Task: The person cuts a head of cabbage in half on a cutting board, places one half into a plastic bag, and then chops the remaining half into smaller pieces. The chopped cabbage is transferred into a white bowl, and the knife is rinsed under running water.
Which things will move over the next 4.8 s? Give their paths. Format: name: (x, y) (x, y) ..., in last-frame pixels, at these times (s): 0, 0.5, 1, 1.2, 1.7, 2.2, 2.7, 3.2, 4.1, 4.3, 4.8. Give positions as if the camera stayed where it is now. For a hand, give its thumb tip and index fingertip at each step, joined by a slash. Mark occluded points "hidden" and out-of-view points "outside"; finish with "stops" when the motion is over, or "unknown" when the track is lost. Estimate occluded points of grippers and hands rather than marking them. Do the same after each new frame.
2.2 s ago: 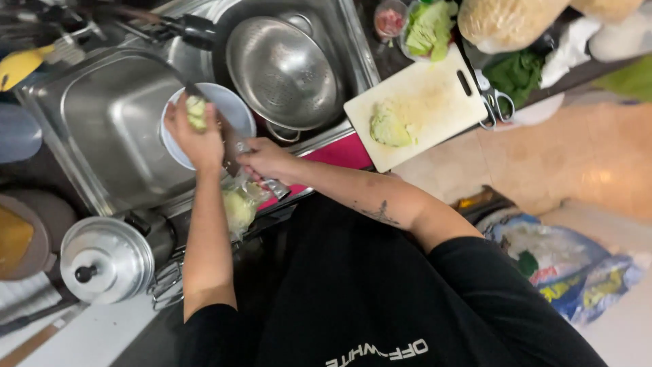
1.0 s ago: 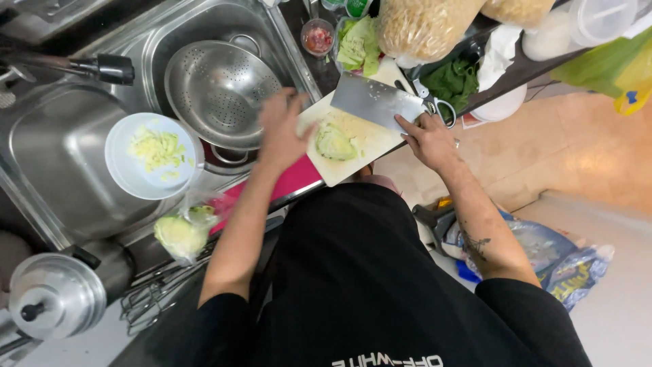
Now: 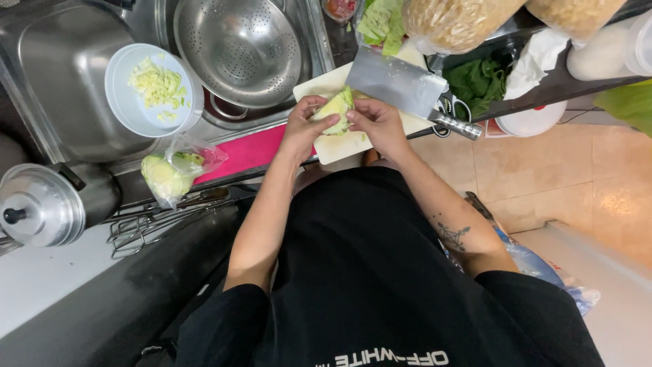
cabbage wedge: (335, 110) (336, 105) (335, 109) (333, 110) (337, 111) (349, 114) (328, 109) (322, 114) (325, 120) stops
single cabbage leaf: hidden hidden hidden hidden hidden hidden (340, 118) (363, 104) (357, 109) stops
left hand: (339, 116)/(324, 100) (332, 112)/(325, 99) (329, 112)/(328, 100) (324, 110)/(329, 101) (334, 115)/(321, 106) (344, 115)/(337, 107) (314, 109)/(321, 114) (318, 115)/(317, 114) (322, 122)/(320, 116) (322, 122)/(321, 116) (326, 128)/(324, 109)
right hand: (345, 112)/(350, 101) (353, 103)/(349, 99) (342, 113)/(344, 101) (339, 117)/(341, 103) (391, 114)/(401, 95) (365, 119)/(365, 107) (364, 116)/(358, 98) (352, 115)/(357, 98) (328, 126)/(334, 105) stops

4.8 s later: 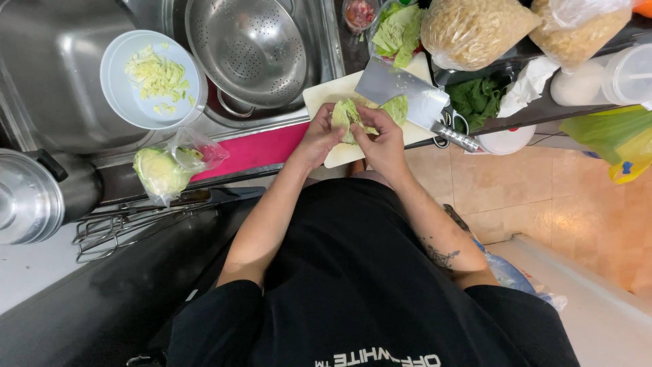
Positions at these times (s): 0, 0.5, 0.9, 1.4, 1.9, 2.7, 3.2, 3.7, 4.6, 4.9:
steel cleaver: (404, 93) (404, 93) (404, 93) (404, 93) (404, 93) (405, 93) (411, 106) (391, 116) (390, 102) (384, 112)
single cabbage leaf: (394, 109) (394, 109) (394, 109) (394, 109) (394, 109) (398, 103) (376, 112) (373, 103) stops
bunch of cabbage leaves: hidden hidden (362, 120) (373, 123) (399, 32) stops
left hand: (345, 127)/(341, 109) (364, 126)/(359, 109) (346, 114)/(356, 106) (346, 121)/(356, 107) (350, 121)/(336, 100) (375, 139)/(394, 126) (369, 144)/(379, 133) (379, 133)/(388, 123) stops
right hand: (352, 125)/(358, 107) (356, 126)/(365, 108) (373, 118)/(375, 107) (386, 119)/(384, 111) (416, 34)/(422, 31) (432, 138)/(439, 103) (420, 153)/(417, 145) (406, 161)/(406, 153) (407, 144)/(408, 144) (402, 154)/(403, 149)

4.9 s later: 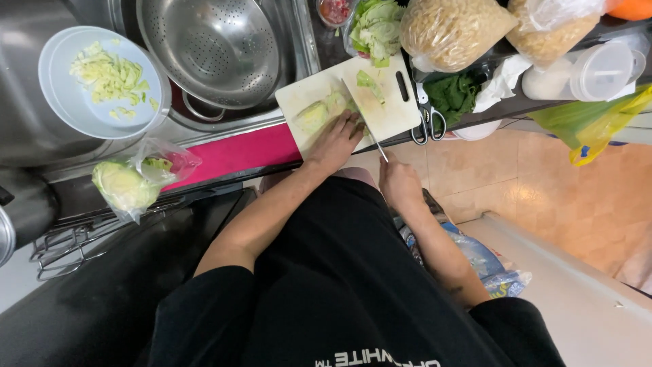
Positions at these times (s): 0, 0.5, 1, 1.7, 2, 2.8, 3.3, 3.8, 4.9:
steel cleaver: (363, 117) (354, 114) (339, 113) (332, 114) (328, 106) (330, 106) (322, 132) (315, 128) (315, 130)
left hand: (354, 140)/(362, 128) (360, 142)/(359, 128) (354, 141)/(354, 135) (348, 137)/(348, 137) (348, 136)/(347, 137) (340, 139)/(341, 137) (325, 143)/(324, 121) (332, 146)/(328, 123) (335, 142)/(327, 124)
right hand: (382, 161)/(383, 154) (374, 156)/(374, 149) (366, 153)/(371, 155) (359, 145)/(363, 143) (356, 145)/(360, 142) (353, 146)/(356, 144) (347, 165)/(350, 158) (343, 163)/(346, 150) (345, 169)/(347, 162)

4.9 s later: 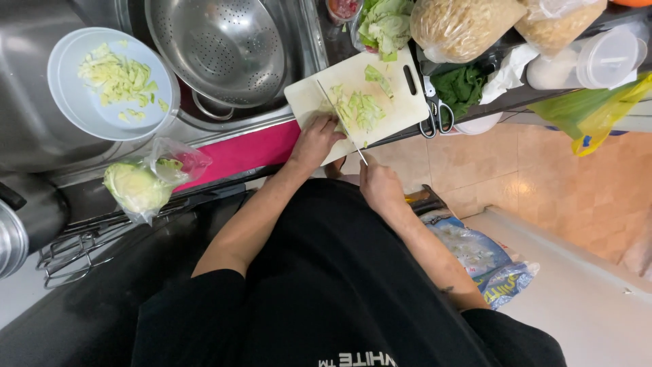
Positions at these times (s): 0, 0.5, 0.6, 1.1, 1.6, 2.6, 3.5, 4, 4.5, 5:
steel cleaver: (339, 119) (338, 120) (338, 114) (339, 121) (338, 116) (324, 109) (324, 107) (393, 99) (407, 121) (356, 112)
cabbage wedge: (328, 116) (330, 116) (329, 116) (329, 117) (328, 118) (328, 117) (347, 112) (354, 107) (349, 108) (353, 104)
left hand: (348, 135)/(339, 117) (346, 135)/(337, 118) (347, 135)/(337, 119) (344, 130)/(336, 117) (337, 130)/(334, 119) (335, 128)/(333, 131) (332, 127)/(332, 128) (374, 132)/(346, 91) (376, 124)/(354, 81) (383, 121)/(357, 82)
right hand: (360, 161)/(361, 155) (361, 162)/(362, 156) (358, 157)/(360, 153) (360, 164)/(359, 156) (360, 157)/(359, 152) (348, 152)/(349, 144) (350, 144)/(353, 144) (411, 153)/(413, 143) (415, 162)/(413, 175) (365, 150)/(366, 164)

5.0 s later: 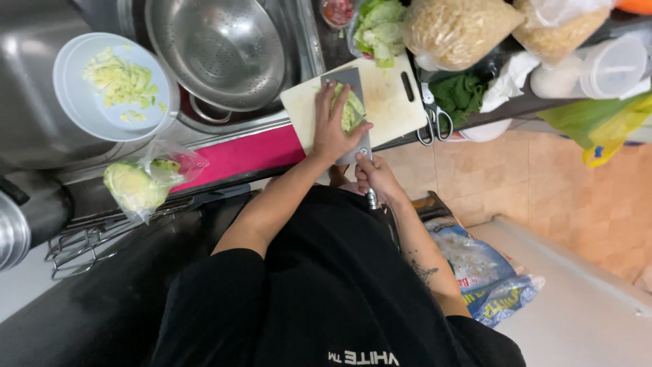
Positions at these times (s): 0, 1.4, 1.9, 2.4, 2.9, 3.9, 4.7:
steel cleaver: (348, 115) (61, 66) (288, 100) (425, 146) (436, 142) (410, 146) (370, 136)
cabbage wedge: (348, 108) (128, 94) stops
small cabbage scrap: hidden (18, 92) (196, 57) (397, 13) (392, 37) (383, 85) (383, 85)
pale cabbage leaf piece: hidden hidden hidden hidden (397, 20) (353, 110) (346, 120)
left hand: (375, 125)/(349, 86) (17, 81)/(33, 85) (193, 46)/(196, 56) (394, 24)/outside (385, 49)/(391, 41) (339, 130)/(353, 112) (345, 140)/(355, 130)
right hand: (357, 154)/(358, 168) (131, 110)/(150, 123) (323, 140)/(328, 158) (434, 189)/(440, 211) (445, 187)/(446, 206) (421, 189)/(417, 205) (389, 182)/(387, 173)

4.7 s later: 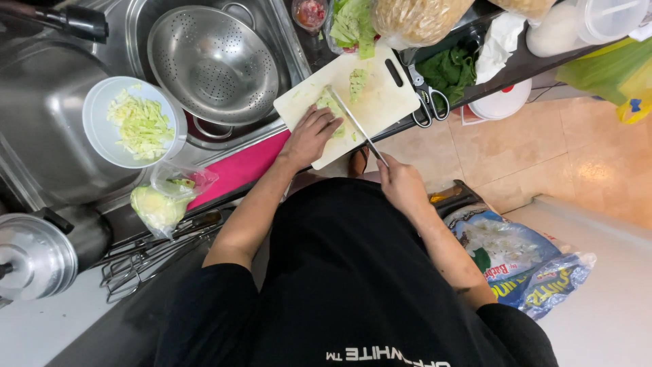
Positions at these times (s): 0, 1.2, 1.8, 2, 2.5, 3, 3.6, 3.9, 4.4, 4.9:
steel cleaver: (354, 122) (337, 99) (330, 124) (327, 120) (330, 121) (316, 105) (314, 116) (324, 118) (314, 123) (363, 101)
pale cabbage leaf piece: (331, 112) (319, 113) (321, 118) (319, 116) (320, 113) (317, 115) (315, 115) (316, 115) (319, 113) (324, 112)
left hand: (333, 132)/(341, 120) (324, 129)/(327, 125) (326, 131)/(332, 126) (327, 132)/(331, 127) (327, 130)/(331, 125) (324, 134)/(328, 129) (321, 134)/(325, 128) (320, 136)/(324, 131) (321, 134)/(325, 130) (319, 137)/(319, 118)
right hand: (379, 164)/(378, 157) (362, 127)/(364, 122) (361, 158)/(362, 149) (359, 158)/(360, 147) (358, 150)/(364, 150) (342, 138)/(346, 135) (343, 146)/(348, 144) (355, 150)/(359, 148) (346, 155)/(349, 147) (388, 140)/(390, 158)

